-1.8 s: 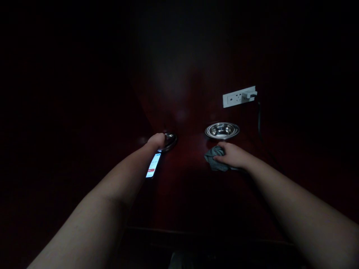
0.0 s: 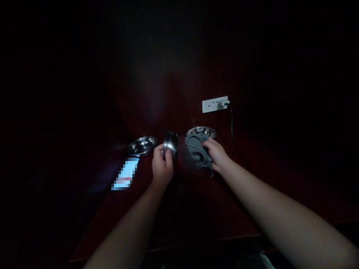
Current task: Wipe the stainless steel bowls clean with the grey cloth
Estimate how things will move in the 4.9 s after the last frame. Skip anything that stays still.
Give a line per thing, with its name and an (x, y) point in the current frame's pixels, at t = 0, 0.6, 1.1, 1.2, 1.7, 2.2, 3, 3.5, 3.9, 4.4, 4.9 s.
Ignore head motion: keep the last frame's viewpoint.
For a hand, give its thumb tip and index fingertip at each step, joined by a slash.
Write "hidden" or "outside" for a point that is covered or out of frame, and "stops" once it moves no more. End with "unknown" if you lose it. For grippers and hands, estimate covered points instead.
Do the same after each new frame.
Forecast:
deep stainless steel bowl: (171, 146) (177, 147) (176, 146) (175, 146) (181, 147) (177, 144) (178, 143) (175, 144) (169, 146) (185, 155) (185, 157)
grey cloth: (198, 151) (189, 149) (189, 154) (188, 155) (187, 164) (191, 164) (192, 158) (191, 160) (193, 157) (201, 131) (207, 136)
left hand: (168, 151)/(166, 146) (176, 158)/(185, 156) (177, 154)/(181, 160) (175, 153)/(179, 157) (181, 156)/(183, 162) (173, 150)/(176, 157) (174, 148)/(176, 154) (173, 151)/(175, 155) (163, 147)/(166, 153) (161, 146)/(166, 143) (160, 150)/(164, 164)
right hand: (200, 144)/(198, 140) (198, 142)/(200, 131) (199, 139)/(200, 136) (199, 139)/(201, 136) (191, 151)/(183, 137) (199, 144)/(195, 144) (198, 145)/(195, 140) (194, 159)/(189, 152) (198, 148)/(195, 146) (203, 137)/(199, 133) (201, 140)/(196, 139)

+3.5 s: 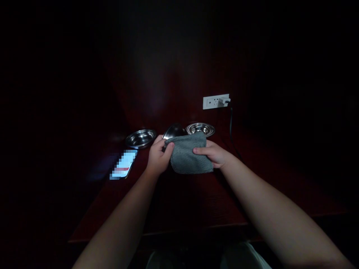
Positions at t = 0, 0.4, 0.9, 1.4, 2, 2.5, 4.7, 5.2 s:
deep stainless steel bowl: (174, 137) (169, 139) (183, 149) (183, 150) (181, 152) (180, 147) hidden (195, 154)
grey cloth: (190, 154) (192, 151) (200, 127) (206, 132) (194, 147) (191, 143) (182, 159) (187, 166)
left hand: (173, 144)/(174, 148) (163, 140)/(166, 146) (161, 138)/(166, 136) (160, 142)/(163, 156) (166, 143)/(182, 149) (172, 154)/(175, 148) unknown
right hand: (193, 152)/(188, 145) (197, 142)/(194, 140) (202, 132)/(199, 128) (200, 135)/(195, 134) (187, 149)/(191, 149) (196, 139)/(194, 140) (181, 167)/(176, 163) (189, 170)/(186, 173)

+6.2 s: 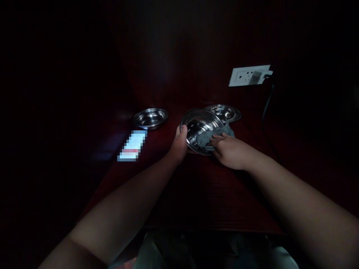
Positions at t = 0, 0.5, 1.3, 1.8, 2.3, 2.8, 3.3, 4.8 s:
deep stainless steel bowl: (203, 132) (202, 130) (202, 130) (202, 130) (203, 131) (204, 131) (206, 133) (209, 137)
grey cloth: (213, 139) (204, 142) (209, 144) (204, 144) (199, 146) (198, 146) (197, 144) (214, 130)
left hand: (184, 123)/(187, 122) (181, 123)/(185, 122) (182, 123)/(186, 122) (182, 123)/(187, 121) (183, 123)/(188, 121) (185, 124)/(189, 122) (185, 124)/(191, 122) (194, 129)/(198, 123)
right hand: (213, 151)/(208, 149) (200, 158)/(192, 152) (207, 154)/(204, 155) (201, 157)/(196, 154) (200, 162)/(189, 145) (201, 163)/(191, 145) (205, 157)/(189, 143) (219, 141)/(208, 130)

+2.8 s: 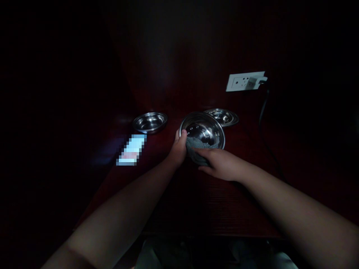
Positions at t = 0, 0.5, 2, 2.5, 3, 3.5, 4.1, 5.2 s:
deep stainless steel bowl: (203, 135) (204, 137) (208, 141) (203, 138) (203, 138) (209, 138) (212, 141) (204, 139)
grey cloth: (197, 150) (196, 149) (212, 135) (208, 149) (197, 151) (196, 146) (210, 134) (207, 141)
left hand: (183, 129)/(187, 126) (184, 128)/(189, 127) (193, 134)/(196, 127) (188, 132)/(191, 126) (185, 131)/(190, 128) (184, 129)/(193, 130) (198, 137)/(198, 125) (189, 133)/(191, 128)
right hand: (200, 167)/(190, 149) (204, 161)/(187, 147) (217, 145)/(206, 134) (217, 156)/(207, 157) (209, 160)/(189, 155) (207, 159)/(187, 145) (214, 146)/(203, 129) (211, 150)/(204, 145)

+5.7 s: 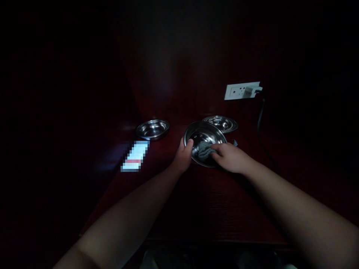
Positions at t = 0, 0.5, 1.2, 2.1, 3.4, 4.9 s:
right hand: (211, 154)/(210, 159) (207, 160)/(201, 163) (204, 164)/(198, 163) (202, 166)/(197, 162) (203, 167)/(201, 165) (204, 162)/(195, 161)

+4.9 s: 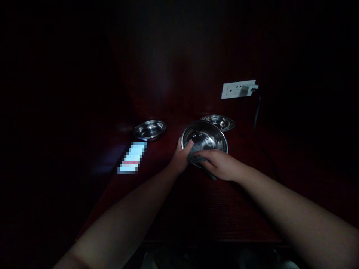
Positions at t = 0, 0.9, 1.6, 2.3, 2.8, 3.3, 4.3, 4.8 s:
left hand: (193, 140)/(191, 135) (192, 141)/(190, 134) (190, 139)/(190, 135) (190, 139)/(190, 136) (189, 139)/(190, 137) (192, 140)/(190, 136) (194, 143)/(193, 138) (199, 147)/(193, 135)
right hand: (201, 162)/(192, 161) (205, 158)/(207, 163) (203, 160)/(202, 164) (203, 160)/(203, 165) (203, 162)/(209, 168) (203, 161)/(209, 167) (205, 158)/(211, 163) (206, 157)/(212, 162)

